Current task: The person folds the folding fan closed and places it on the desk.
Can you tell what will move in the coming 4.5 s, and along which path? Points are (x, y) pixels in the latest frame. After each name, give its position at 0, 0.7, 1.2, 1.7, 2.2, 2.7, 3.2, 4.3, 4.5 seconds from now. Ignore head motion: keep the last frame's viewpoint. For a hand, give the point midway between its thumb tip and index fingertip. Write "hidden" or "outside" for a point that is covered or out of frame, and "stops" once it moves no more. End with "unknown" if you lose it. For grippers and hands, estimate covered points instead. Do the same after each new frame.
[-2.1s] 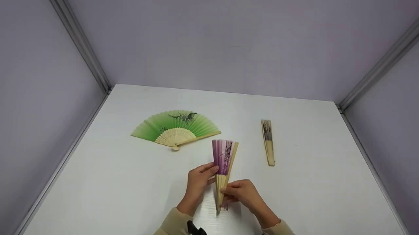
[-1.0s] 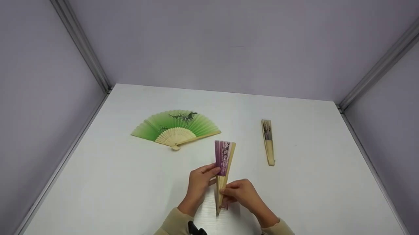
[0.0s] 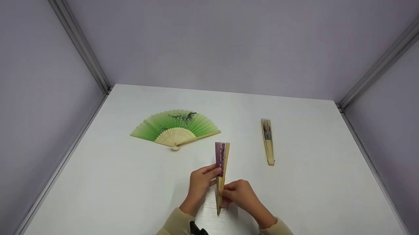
purple folding fan: (221, 173) (221, 173) (227, 167) (233, 153) (238, 138) (241, 138) (241, 140) (242, 136) (242, 136)
left hand: (220, 165) (221, 165) (224, 169) (228, 166) (235, 151) (238, 149) (239, 150) (209, 133) unknown
right hand: (218, 191) (220, 190) (224, 180) (231, 165) (239, 147) (242, 146) (243, 148) (235, 137) unknown

